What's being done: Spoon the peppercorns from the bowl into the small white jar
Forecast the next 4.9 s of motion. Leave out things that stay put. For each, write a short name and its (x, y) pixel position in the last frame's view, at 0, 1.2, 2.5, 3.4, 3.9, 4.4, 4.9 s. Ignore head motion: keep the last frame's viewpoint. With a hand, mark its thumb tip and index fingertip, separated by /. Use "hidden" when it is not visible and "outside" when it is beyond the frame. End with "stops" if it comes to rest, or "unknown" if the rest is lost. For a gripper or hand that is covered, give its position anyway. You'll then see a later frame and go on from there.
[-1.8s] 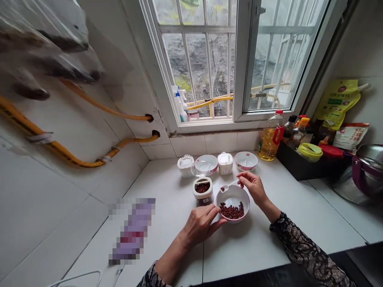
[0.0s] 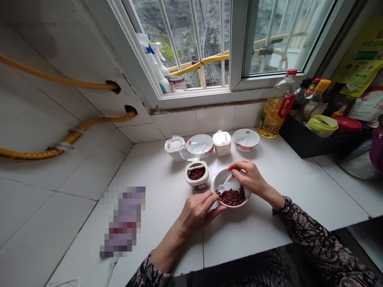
small white plastic spoon: (226, 183) (211, 167) (226, 180) (226, 178) (222, 173) (208, 170) (228, 174)
right hand: (232, 170)/(226, 172) (223, 163)/(220, 163) (231, 168)/(226, 172) (233, 167)/(227, 169) (230, 161)/(228, 163) (222, 170)/(215, 173) (235, 165)/(230, 167)

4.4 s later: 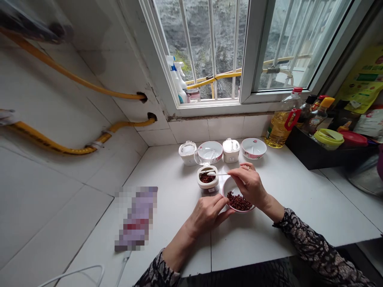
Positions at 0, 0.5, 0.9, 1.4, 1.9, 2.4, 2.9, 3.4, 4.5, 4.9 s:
small white plastic spoon: (219, 174) (237, 180) (234, 187) (236, 182) (234, 182) (222, 171) (234, 174) (235, 189) (237, 182) (222, 169)
right hand: (233, 175)/(226, 177) (244, 171)/(239, 173) (240, 176)/(235, 178) (245, 172)/(239, 173) (241, 170)/(240, 173) (235, 171)/(232, 170) (247, 168)/(242, 168) (241, 178)/(236, 183) (245, 171)/(242, 172) (236, 169)/(232, 167)

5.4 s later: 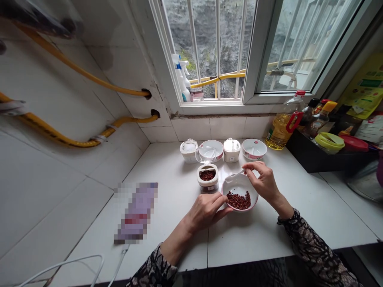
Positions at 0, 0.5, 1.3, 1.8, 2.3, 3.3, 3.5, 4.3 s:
small white plastic spoon: (235, 175) (234, 186) (233, 179) (218, 174) (237, 181) (236, 181) (229, 176) (238, 179)
right hand: (246, 169)/(240, 169) (242, 177)/(237, 180) (243, 170)/(240, 171) (231, 174)/(223, 175) (243, 175)/(238, 178) (244, 172)/(241, 174) (239, 168)/(236, 169) (246, 170)/(241, 172)

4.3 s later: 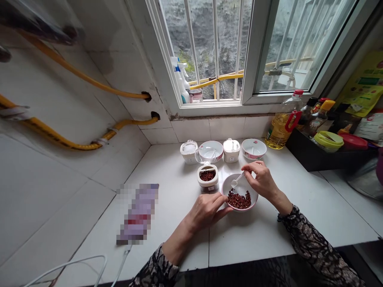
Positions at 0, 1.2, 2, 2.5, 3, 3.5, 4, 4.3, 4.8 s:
small white plastic spoon: (238, 179) (237, 181) (216, 174) (236, 174) (235, 186) (237, 182) (223, 166) (221, 169) (234, 186)
right hand: (246, 169)/(241, 172) (243, 171)/(241, 172) (229, 173)/(222, 176) (246, 167)/(241, 167) (242, 174)/(236, 176) (245, 170)/(241, 171) (233, 164)/(231, 164) (234, 167)/(229, 168) (238, 176)/(233, 179)

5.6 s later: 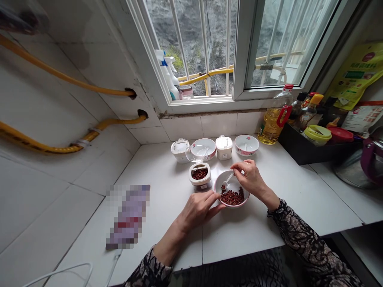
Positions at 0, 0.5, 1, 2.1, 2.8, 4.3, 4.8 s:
small white plastic spoon: (228, 179) (227, 177) (208, 167) (226, 185) stops
right hand: (234, 169)/(229, 170) (235, 166)/(232, 167) (218, 163)/(214, 166) (233, 173)/(230, 177) (234, 170)/(233, 172) (233, 173)/(229, 177) (236, 172)/(232, 176)

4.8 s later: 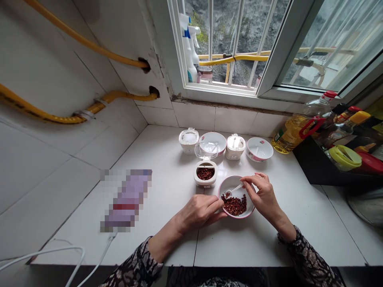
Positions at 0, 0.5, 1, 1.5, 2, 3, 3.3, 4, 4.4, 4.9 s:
small white plastic spoon: (233, 190) (233, 189) (234, 187) (220, 166) (236, 178) (231, 192) (233, 192) (226, 170) (226, 169) (233, 189)
right hand: (244, 181)/(239, 183) (244, 180)/(239, 181) (244, 178)/(241, 179) (235, 166)/(232, 166) (248, 172)/(243, 173) (239, 183)/(235, 185) (243, 181)/(238, 183) (241, 167)/(236, 167) (241, 171)/(231, 171) (243, 183)/(237, 186)

